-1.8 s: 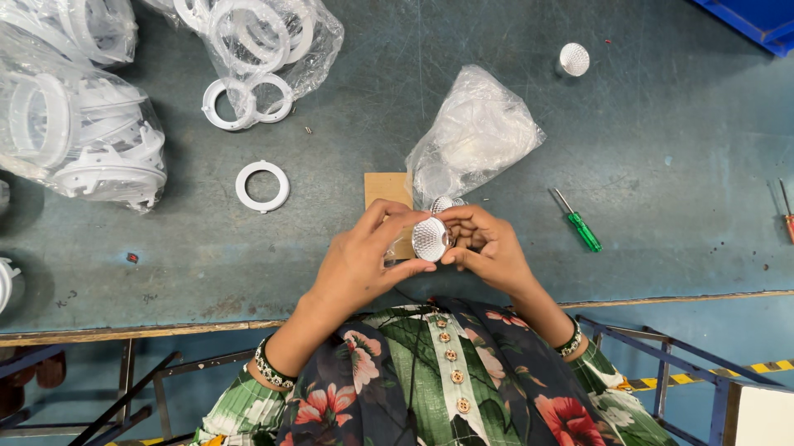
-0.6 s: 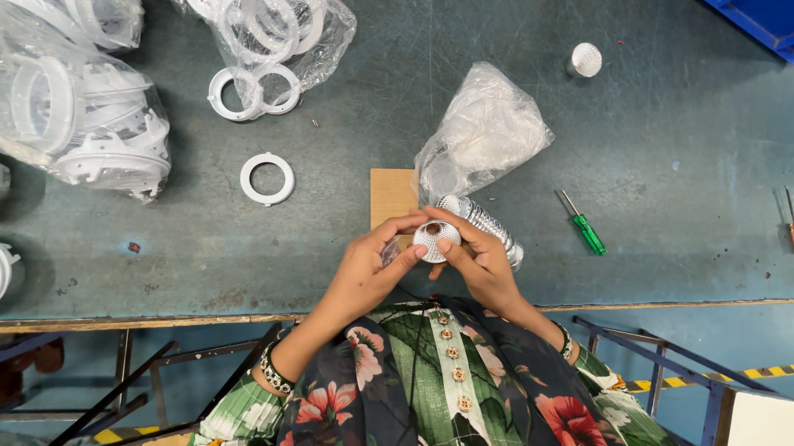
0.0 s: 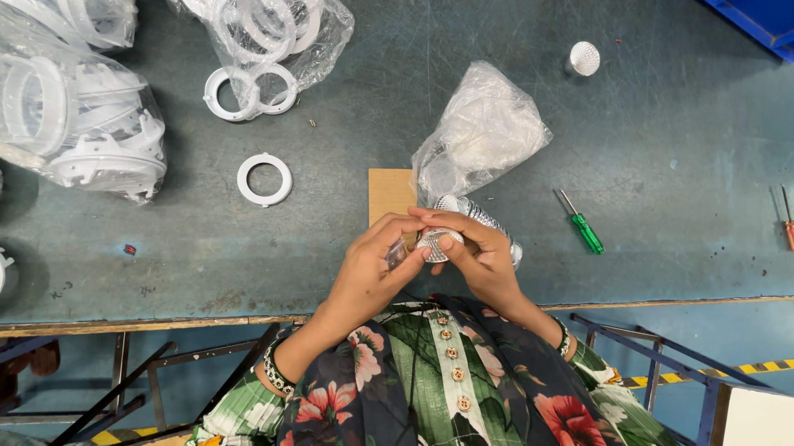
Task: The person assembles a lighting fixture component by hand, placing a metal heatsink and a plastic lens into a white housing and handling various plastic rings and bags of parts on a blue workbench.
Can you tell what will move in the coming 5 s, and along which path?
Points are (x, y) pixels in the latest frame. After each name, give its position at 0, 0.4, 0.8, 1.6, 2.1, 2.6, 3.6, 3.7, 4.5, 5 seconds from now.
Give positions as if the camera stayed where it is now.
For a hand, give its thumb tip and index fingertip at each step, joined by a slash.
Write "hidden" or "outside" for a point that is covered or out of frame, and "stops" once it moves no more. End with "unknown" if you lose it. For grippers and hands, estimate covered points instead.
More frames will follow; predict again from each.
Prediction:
faceted silver reflector cup: (439, 244) (440, 246) (434, 236) (424, 224) (429, 221) (426, 215) (428, 220) (428, 217) (426, 226) (427, 224)
crumpled clear plastic film: (396, 254) (397, 255) (388, 246) (380, 235) (382, 235) stops
left hand: (425, 252)/(424, 227) (429, 254)/(428, 224) (421, 244)/(420, 214) (413, 230)/(414, 208) (417, 232)/(416, 199) (419, 234)/(415, 196) (420, 238)/(413, 204) (420, 237)/(413, 202) (411, 231)/(411, 211) (413, 233)/(410, 212)
right hand: (443, 240)/(426, 219) (445, 241)/(429, 228) (448, 235)/(429, 209) (437, 241)/(428, 201) (437, 236)/(433, 196) (434, 232)/(435, 193) (445, 225)/(435, 196) (447, 222)/(435, 195) (443, 218)/(425, 203) (444, 214)/(423, 203)

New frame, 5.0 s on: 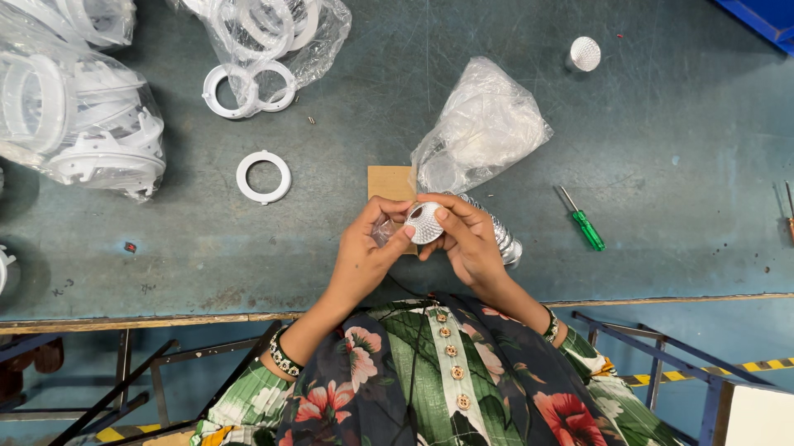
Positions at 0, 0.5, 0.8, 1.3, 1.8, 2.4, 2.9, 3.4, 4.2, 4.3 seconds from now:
faceted silver reflector cup: (426, 222) (429, 223) (427, 221) (428, 222) (425, 231) (416, 225) (442, 218) (594, 21) outside outside
faceted silver reflector cup: (584, 53) (584, 53) (584, 53) (584, 53) (584, 53) (584, 53) (584, 53) (584, 53) outside outside
crumpled clear plastic film: (385, 230) (386, 233) (383, 231) (388, 236) (387, 234) (378, 225) (394, 219) (382, 215) stops
left hand: (411, 230)/(409, 209) (415, 233)/(410, 211) (413, 231)/(407, 209) (422, 234)/(414, 206) (416, 229)/(407, 215) (404, 217)/(403, 211) (421, 214)/(423, 201) (408, 207)/(408, 198) (402, 211)/(402, 203) (400, 210)/(400, 202)
right hand: (443, 212)/(422, 200) (444, 210)/(425, 201) (446, 210)/(421, 198) (443, 209)/(428, 210) (424, 223)/(415, 216) (435, 215)/(410, 201) (440, 241)/(450, 188) (571, 30)/(610, 1) outside outside

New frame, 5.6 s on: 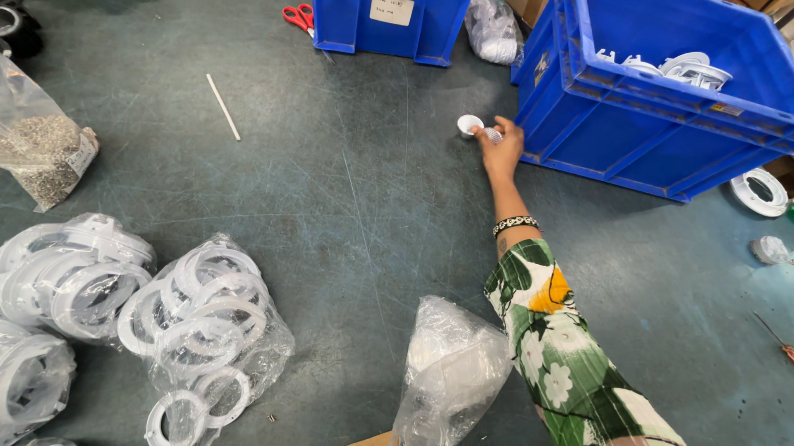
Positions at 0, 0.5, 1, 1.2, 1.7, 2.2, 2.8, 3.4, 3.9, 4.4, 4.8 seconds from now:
faceted silver reflector cup: (491, 135) (484, 160) (484, 160) (484, 160) (484, 160) (484, 160) (484, 160) hidden hidden hidden hidden
faceted silver reflector cup: hidden hidden hidden hidden hidden outside outside outside outside (534, 439) outside
clear plastic bag of lenses: (452, 369) (452, 369) (452, 369) (452, 369) (452, 369) (452, 369) (452, 369) (452, 369) (475, 378) stops
right hand: (473, 129)/(499, 120) (502, 92)/(533, 69) (541, 316)/(533, 271) outside/(580, 405) outside outside outside outside outside/(557, 443) outside/(536, 411) outside/(566, 424)

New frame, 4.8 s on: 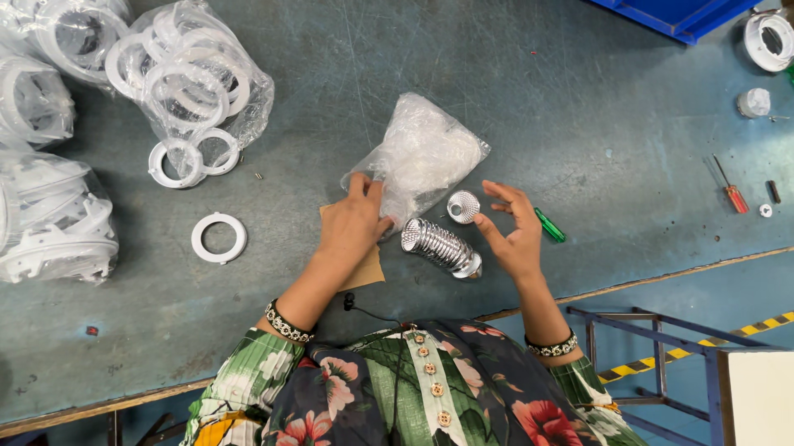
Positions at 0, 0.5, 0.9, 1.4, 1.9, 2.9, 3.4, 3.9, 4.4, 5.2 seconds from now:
clear round lens: hidden (360, 203) (392, 250) (396, 253) (393, 257) (391, 258) (388, 259) stops
crumpled clear plastic film: hidden (329, 219) (341, 254) (339, 261) (349, 262) (342, 266) (338, 266) (348, 268) stops
left hand: (391, 220)/(380, 184) (363, 207)/(357, 202) (371, 246)/(375, 250) (372, 254)/(380, 254) (377, 260)/(379, 263) (370, 262)/(376, 258) (364, 259)/(370, 260) (374, 261)/(373, 262) (375, 262)/(365, 257) (373, 261)/(365, 258)
right hand: (473, 215)/(486, 183) (436, 228)/(440, 201) (414, 243)/(405, 235) (416, 247)/(407, 240) (414, 251)/(405, 245) (411, 252)/(405, 244) (408, 252)/(401, 245) (396, 254)/(400, 232) (391, 255)/(390, 250) (392, 254)/(390, 251)

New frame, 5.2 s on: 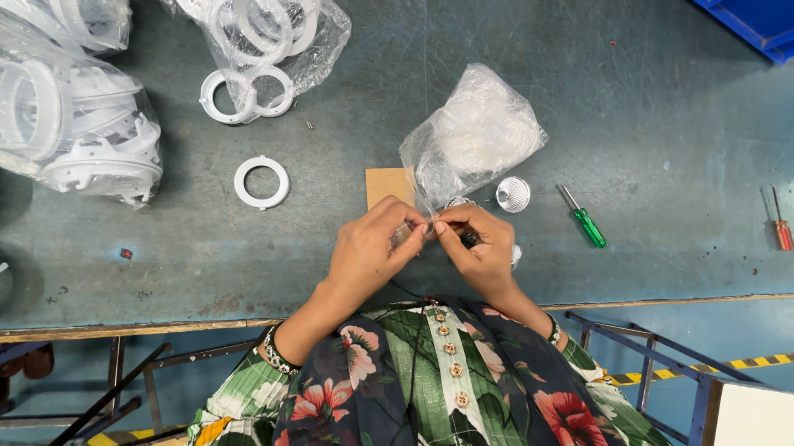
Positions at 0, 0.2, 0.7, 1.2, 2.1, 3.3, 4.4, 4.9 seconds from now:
crumpled clear plastic film: (398, 235) (397, 232) (383, 223) (376, 217) (381, 232) (385, 234) (373, 229) (387, 230)
left hand: (423, 229)/(415, 224) (416, 228)/(408, 223) (396, 223)/(392, 218) (385, 213)/(383, 213) (407, 224)/(412, 223) (414, 235)/(415, 238) (376, 199)/(377, 215) (416, 232)/(425, 219)
right hand: (440, 226)/(438, 222) (439, 224)/(436, 222) (452, 213)/(450, 217) (465, 205)/(461, 209) (462, 213)/(459, 200) (430, 254)/(429, 207) (445, 258)/(431, 213) (428, 259)/(437, 209)

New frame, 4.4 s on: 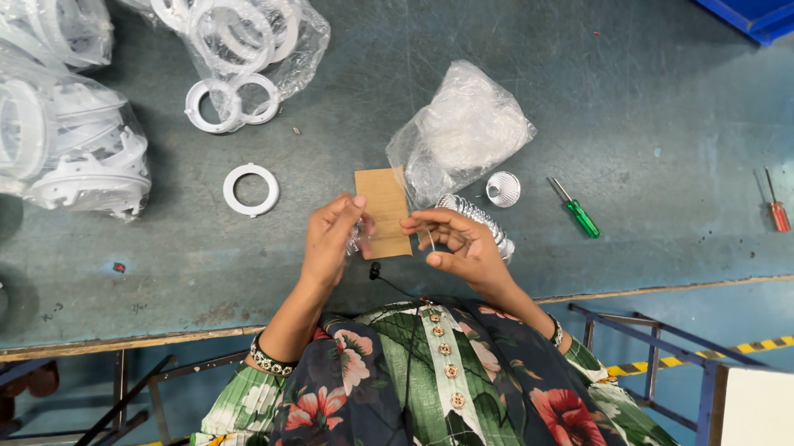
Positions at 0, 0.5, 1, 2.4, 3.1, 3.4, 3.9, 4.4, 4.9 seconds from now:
faceted silver reflector cup: (502, 188) (502, 188) (502, 188) (434, 231) (428, 233) (422, 229) (424, 231) (426, 230) (430, 226)
clear round lens: (428, 237) (414, 233) (410, 238) (421, 232) hidden hidden hidden hidden hidden
crumpled clear plastic film: (359, 234) (373, 234) (379, 234) (396, 244) (399, 245) (388, 242) (372, 237) (376, 242) (391, 248)
left hand: (359, 204)/(361, 220) (401, 235)/(410, 221) (410, 246)/(419, 216) (442, 260)/(432, 205) (439, 260)/(425, 208) (433, 254)/(423, 204) (408, 241)/(411, 209) (408, 237)/(410, 211) (425, 253)/(412, 207)
right hand: (429, 259)/(414, 214) (414, 261)/(420, 210) (436, 259)/(453, 195) (443, 251)/(457, 208) (451, 253)/(440, 213) (450, 224)/(425, 208) (455, 222)/(426, 201) (441, 231)/(424, 205) (443, 225)/(431, 201)

